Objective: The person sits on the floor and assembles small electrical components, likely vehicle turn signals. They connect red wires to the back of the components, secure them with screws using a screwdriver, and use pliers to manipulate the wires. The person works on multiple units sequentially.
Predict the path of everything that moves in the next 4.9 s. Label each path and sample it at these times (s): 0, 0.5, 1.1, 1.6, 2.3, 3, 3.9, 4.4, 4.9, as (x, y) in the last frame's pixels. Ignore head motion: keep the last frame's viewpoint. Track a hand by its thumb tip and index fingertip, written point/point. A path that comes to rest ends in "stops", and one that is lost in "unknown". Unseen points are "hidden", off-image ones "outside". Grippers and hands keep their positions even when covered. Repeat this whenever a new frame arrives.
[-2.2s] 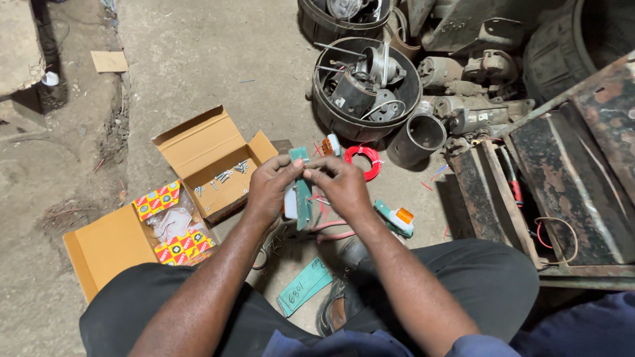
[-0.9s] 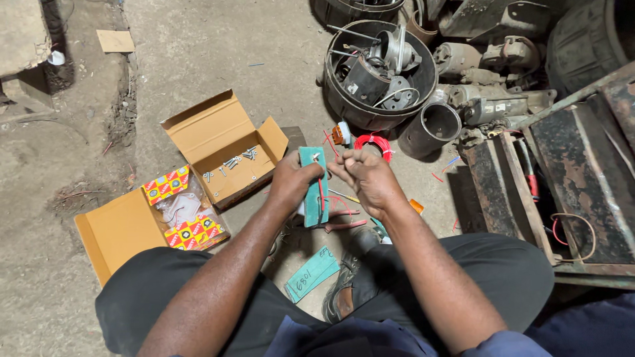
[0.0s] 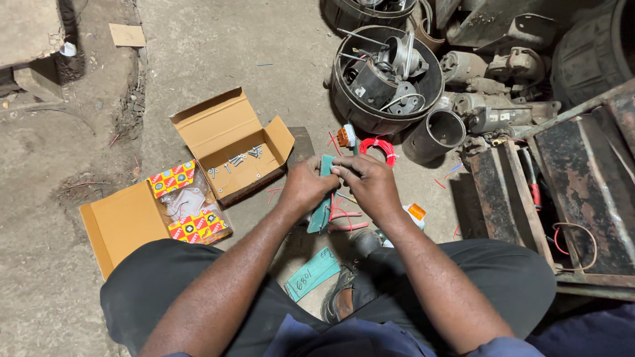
amber turn signal on teal strip: (321, 196) (323, 194) (326, 188) (326, 178) (309, 185) (323, 175) (327, 177) (355, 185) (414, 232)
left hand: (337, 177)/(335, 171) (338, 168)/(329, 164) (336, 173)/(329, 167) (335, 174)/(327, 169) (340, 176)/(330, 171) (342, 180)/(332, 173) (339, 186)/(329, 174) (342, 204)/(334, 183) (275, 132)/(268, 127)
right hand: (337, 170)/(337, 162) (341, 163)/(342, 160) (336, 169)/(334, 157) (336, 172)/(340, 163) (347, 171)/(346, 163) (353, 160)/(357, 176) (337, 188)/(350, 174) (346, 182)/(348, 189) (428, 212)/(425, 210)

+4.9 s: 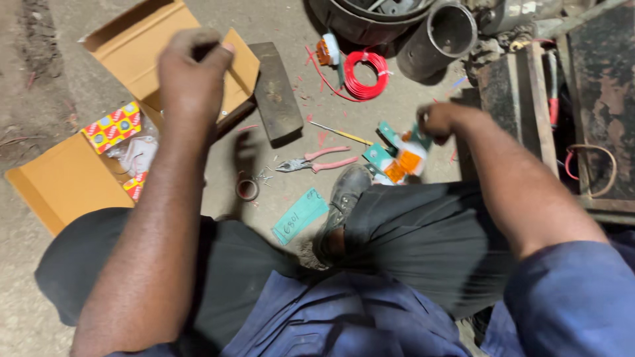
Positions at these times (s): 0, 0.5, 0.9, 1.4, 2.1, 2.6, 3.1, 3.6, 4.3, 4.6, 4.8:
amber turn signal on teal strip: (330, 54) (330, 54) (330, 54) (330, 54) (330, 54) (330, 54) (330, 54) (330, 54) (333, 66) (328, 72) (318, 93)
open cardboard box of screws: (179, 64) (179, 64) (192, 97) (193, 101) (184, 95) (191, 101) (174, 91) stops
left hand: (230, 43)/(220, 37) outside (106, 62)/(111, 56) (83, 66)/(91, 60) (107, 74)/(112, 72) (107, 67)/(115, 65) (94, 75)/(94, 71) (131, 94)/(126, 94) (168, 119)/(152, 110) (166, 116)/(147, 103) (173, 115)/(151, 100)
right hand: (424, 131)/(420, 129) (380, 145)/(376, 136) (269, 131)/(268, 146) (278, 147)/(274, 151) (273, 137)/(271, 146) (276, 137)/(274, 146) (240, 160)/(242, 171) (348, 90)/(351, 96) (359, 96)/(368, 97) (354, 99)/(356, 103) (347, 110)/(344, 109)

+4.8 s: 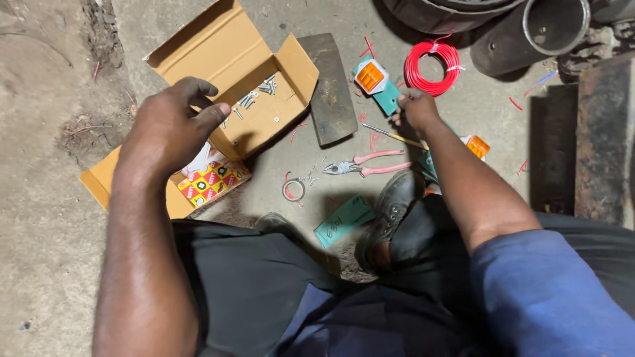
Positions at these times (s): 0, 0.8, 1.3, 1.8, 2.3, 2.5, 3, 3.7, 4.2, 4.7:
teal strip marked 1089: (343, 221) (343, 202) (328, 190) (319, 185) (327, 114) (327, 112) (328, 104) stops
pink-handled pliers: (363, 165) (363, 165) (363, 165) (363, 165) (363, 165) (363, 165) (363, 165) (363, 165) (343, 152) (357, 148)
yellow-sleeved screwdriver shaft: (402, 138) (402, 138) (402, 138) (402, 138) (402, 138) (388, 136) (402, 131) (425, 237) (270, 102) (221, 122)
green screwdriver handle: hidden hidden hidden hidden hidden hidden hidden outside outside (304, 11)
left hand: (228, 108)/(208, 90) (330, 199)/(325, 187) (330, 186)/(327, 181) (327, 177)/(313, 179) (334, 120)/(309, 112) (324, 115)/(302, 112) (313, 126)/(310, 130) (316, 50)/(313, 55) (298, 19)/(303, 28) (284, 54)/(285, 57)
right hand: (400, 94)/(396, 92) (378, 148)/(378, 138) (356, 143)/(355, 135) (347, 145)/(349, 132) (376, 133)/(377, 135) (388, 130)/(380, 139) (410, 127)/(396, 131) (332, 121)/(326, 122) (337, 142)/(341, 130) (378, 152)/(379, 137)

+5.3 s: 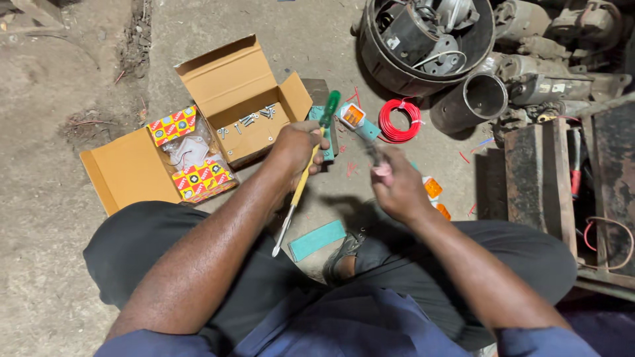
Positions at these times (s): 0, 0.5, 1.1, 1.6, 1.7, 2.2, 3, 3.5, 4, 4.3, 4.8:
pink-handled pliers: (377, 162) (368, 155) (375, 151) (370, 170) (357, 162) (380, 173) (363, 168) (363, 184) stops
yellow-sleeved screwdriver shaft: (302, 183) (299, 189) (303, 194) (305, 195) (304, 197) (302, 200) (299, 199) (288, 166) (233, 78) (222, 71) (262, 79)
green screwdriver handle: (329, 108) (318, 106) (330, 118) (333, 127) (328, 131) (331, 135) (333, 134) (352, 137) (347, 143) (349, 143) (357, 130)
left hand: (318, 134)/(325, 125) (315, 139)/(324, 126) (319, 148)/(331, 139) (320, 158)/(332, 149) (319, 158)/(331, 149) (317, 163)/(329, 159) (314, 163)/(325, 152) (280, 108)/(287, 114) (218, 90)/(219, 88) (223, 95)/(220, 90) (258, 80)/(254, 75)
right hand: (375, 173)/(379, 148) (369, 172)/(371, 152) (373, 172)/(374, 155) (367, 181)/(368, 163) (365, 183)/(366, 166) (363, 183)/(365, 166) (362, 188)/(364, 171) (356, 200)/(372, 199) (349, 162)/(359, 155) (350, 161)/(361, 154) (357, 148)/(355, 134)

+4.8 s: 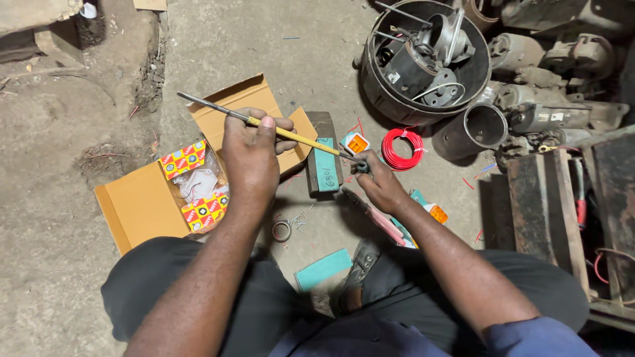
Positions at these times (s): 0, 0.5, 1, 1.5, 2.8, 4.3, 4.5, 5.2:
teal strip marked 1089: (325, 165) (325, 165) (325, 165) (325, 165) (342, 190) (323, 180) (324, 183) (318, 186)
yellow-sleeved screwdriver shaft: (273, 128) (280, 127) (292, 135) (283, 113) (253, 106) (306, 157) (309, 162) (286, 153)
green screwdriver handle: (361, 167) (361, 181) (342, 194) (335, 173) hidden (291, 114) (301, 123) (256, 120)
dark flat metal block: (322, 149) (322, 149) (322, 149) (322, 149) (330, 176) stops
left hand: (267, 118)/(262, 113) (276, 117)/(269, 114) (301, 135)/(295, 132) (299, 149)/(311, 128) (269, 115)/(259, 118) (314, 151)/(304, 166) (318, 160)/(310, 173) (292, 145)/(287, 154)
right hand: (361, 175)/(358, 162) (353, 183)/(351, 166) (338, 205)/(334, 165) (344, 187)/(341, 143) (326, 219)/(363, 186) (319, 209)/(340, 187) (323, 214)/(340, 191) (319, 218)/(338, 200)

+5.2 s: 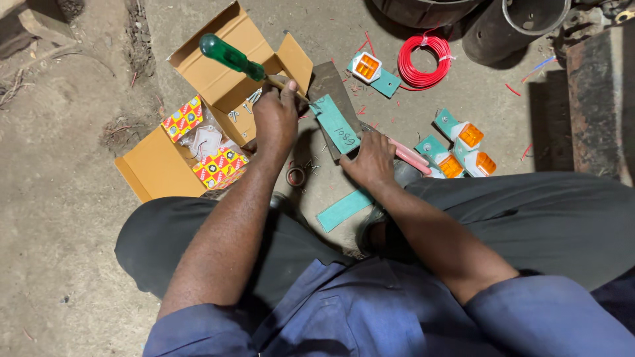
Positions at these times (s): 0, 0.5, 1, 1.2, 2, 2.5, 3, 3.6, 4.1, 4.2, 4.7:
teal strip marked 1089: (335, 124) (336, 132) (339, 135) (341, 135) (348, 138) (338, 135) (336, 133) (336, 135) (346, 147) stops
pink-handled pliers: (402, 152) (402, 152) (402, 152) (402, 152) (402, 152) (402, 152) (402, 152) (402, 152) (402, 152) (388, 144) (394, 116)
yellow-sleeved screwdriver shaft: (291, 92) (298, 92) (291, 90) (301, 101) (318, 101) (297, 98) (304, 101) (309, 103) (319, 105) stops
green screwdriver handle: (230, 57) (257, 56) (246, 54) (267, 54) (297, 57) (256, 59) (261, 63) (268, 66) (294, 63) (297, 61) (305, 54)
left hand: (295, 81)/(293, 94) (305, 84)/(298, 89) (299, 82)/(295, 88) (309, 93)/(302, 106) (326, 95)/(315, 97) (309, 98)/(298, 100) (319, 104)/(305, 105) (322, 108)/(308, 106) (330, 110)/(320, 109) (331, 111)/(321, 105) (332, 111)/(323, 100)
right hand: (343, 158)/(362, 136) (344, 166)/(364, 142) (376, 131)/(379, 114) (366, 129)/(375, 121) (340, 170)/(350, 136) (345, 172)/(341, 143) (342, 169)/(338, 143) (342, 169)/(338, 145) (373, 129)/(379, 118) (382, 143)/(394, 129) (392, 128)/(402, 123)

